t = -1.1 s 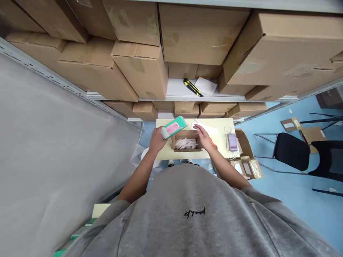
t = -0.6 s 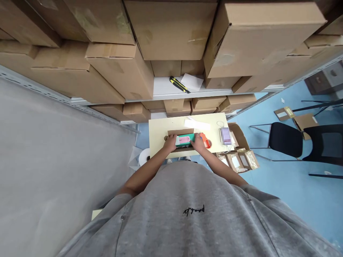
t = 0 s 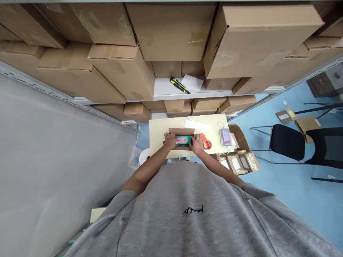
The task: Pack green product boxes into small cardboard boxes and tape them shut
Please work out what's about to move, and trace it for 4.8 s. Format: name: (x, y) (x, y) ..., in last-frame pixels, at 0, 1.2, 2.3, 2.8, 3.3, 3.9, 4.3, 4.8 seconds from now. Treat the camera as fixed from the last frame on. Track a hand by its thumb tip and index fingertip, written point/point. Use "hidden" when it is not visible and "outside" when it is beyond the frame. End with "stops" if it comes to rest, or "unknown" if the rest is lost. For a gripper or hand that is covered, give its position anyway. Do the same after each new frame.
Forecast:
green product box: (183, 141) (172, 142) stops
blue and orange tape dispenser: (205, 142) (205, 142) (204, 140) (206, 134) (195, 131) (187, 137) (184, 142) (187, 139)
left hand: (177, 145)/(177, 140) (175, 141)/(171, 129) (182, 147)/(182, 137) (181, 145)/(182, 138) (179, 139)/(180, 134) (177, 132)/(176, 135) (173, 139)/(171, 140) (162, 133)/(158, 136)
right hand: (191, 144)/(191, 137) (190, 142)/(193, 129) (200, 146)/(205, 142) (205, 139)/(206, 140) (193, 139)/(197, 135) (187, 145)/(189, 137) (185, 149)/(188, 142) (190, 146)/(189, 134)

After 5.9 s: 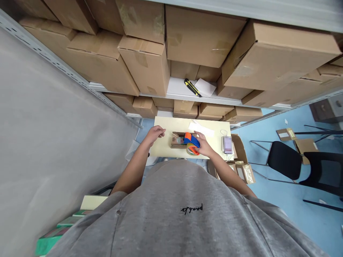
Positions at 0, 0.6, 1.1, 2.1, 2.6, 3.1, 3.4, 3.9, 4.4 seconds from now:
left hand: (168, 130)/(163, 133) (164, 132)/(159, 134) (166, 131)/(162, 134) (165, 131)/(161, 134) (166, 133)/(163, 135) (167, 136)/(165, 139) (170, 137)/(168, 140) (171, 138)/(171, 140) (179, 139)/(176, 132)

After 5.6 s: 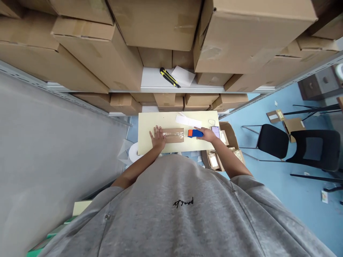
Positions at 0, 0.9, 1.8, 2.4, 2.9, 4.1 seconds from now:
blue and orange tape dispenser: (196, 133) (200, 139) (186, 130) (187, 131) (187, 132) (201, 132)
left hand: (164, 135)/(160, 127) (183, 142)/(184, 131) (177, 129)/(175, 133) (154, 135)/(152, 138) (157, 136)/(154, 139) (172, 142)/(174, 127)
right hand: (197, 138)/(195, 128) (198, 139)/(196, 136) (186, 137)/(185, 126) (187, 137)/(188, 127) (186, 137)/(187, 128) (200, 137)/(202, 129)

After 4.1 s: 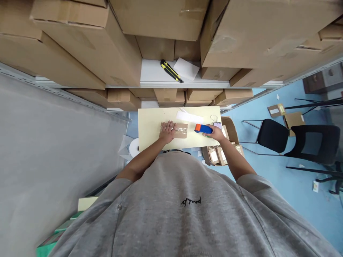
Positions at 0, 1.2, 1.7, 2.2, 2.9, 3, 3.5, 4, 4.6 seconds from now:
small cardboard box: (174, 131) (168, 131) (169, 131) (170, 130) (169, 133) (168, 132) (168, 132) (168, 132) (183, 128)
blue and orange tape dispenser: (204, 129) (191, 126) (194, 130) (194, 131) (190, 130) (191, 130) (191, 128) (196, 128) (195, 125)
left hand: (174, 139)/(176, 124) (165, 140)/(162, 123) (164, 139)/(164, 123) (180, 140)/(185, 123) (159, 142)/(159, 127) (156, 142)/(156, 127) (173, 142)/(177, 124) (172, 139)/(177, 124) (179, 136)/(178, 118)
right hand: (203, 135)/(205, 127) (191, 132)/(191, 122) (194, 136)/(194, 126) (194, 137)/(195, 127) (190, 135)/(190, 126) (191, 135)/(190, 126) (191, 133)/(191, 124) (197, 133)/(196, 124) (196, 131)/(195, 120)

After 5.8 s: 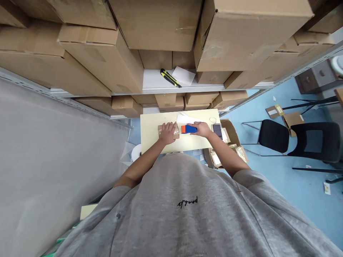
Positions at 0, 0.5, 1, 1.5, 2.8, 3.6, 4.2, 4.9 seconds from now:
left hand: (176, 140)/(176, 123) (175, 139)/(176, 124) (171, 139)/(173, 127) (161, 145)/(157, 133) unknown
right hand: (190, 134)/(188, 124) (187, 132)/(182, 125) (189, 135)/(190, 125) (190, 139)/(190, 130) (184, 133)/(186, 127) (179, 134)/(177, 128) (182, 131)/(180, 131) (192, 122)/(190, 117)

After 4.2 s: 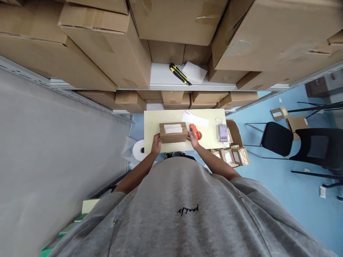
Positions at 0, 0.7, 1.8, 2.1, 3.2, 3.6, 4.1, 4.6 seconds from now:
white label sheet: (189, 119) (189, 118) (192, 121) (192, 120) (191, 121) (189, 120) (181, 117) (176, 117)
left hand: (162, 139)/(161, 133) (177, 127)/(176, 119) (194, 117)/(193, 117) (194, 117)/(194, 117) (192, 119)/(192, 118) (191, 116)/(191, 116) (175, 121)/(180, 119) (167, 125)/(167, 124)
right hand: (188, 132)/(186, 131) (198, 122)/(196, 116) (200, 126)/(197, 117) (198, 124)/(196, 116) (196, 126)/(196, 117) (195, 128)/(195, 117) (192, 116)/(188, 116) (174, 122)/(176, 123)

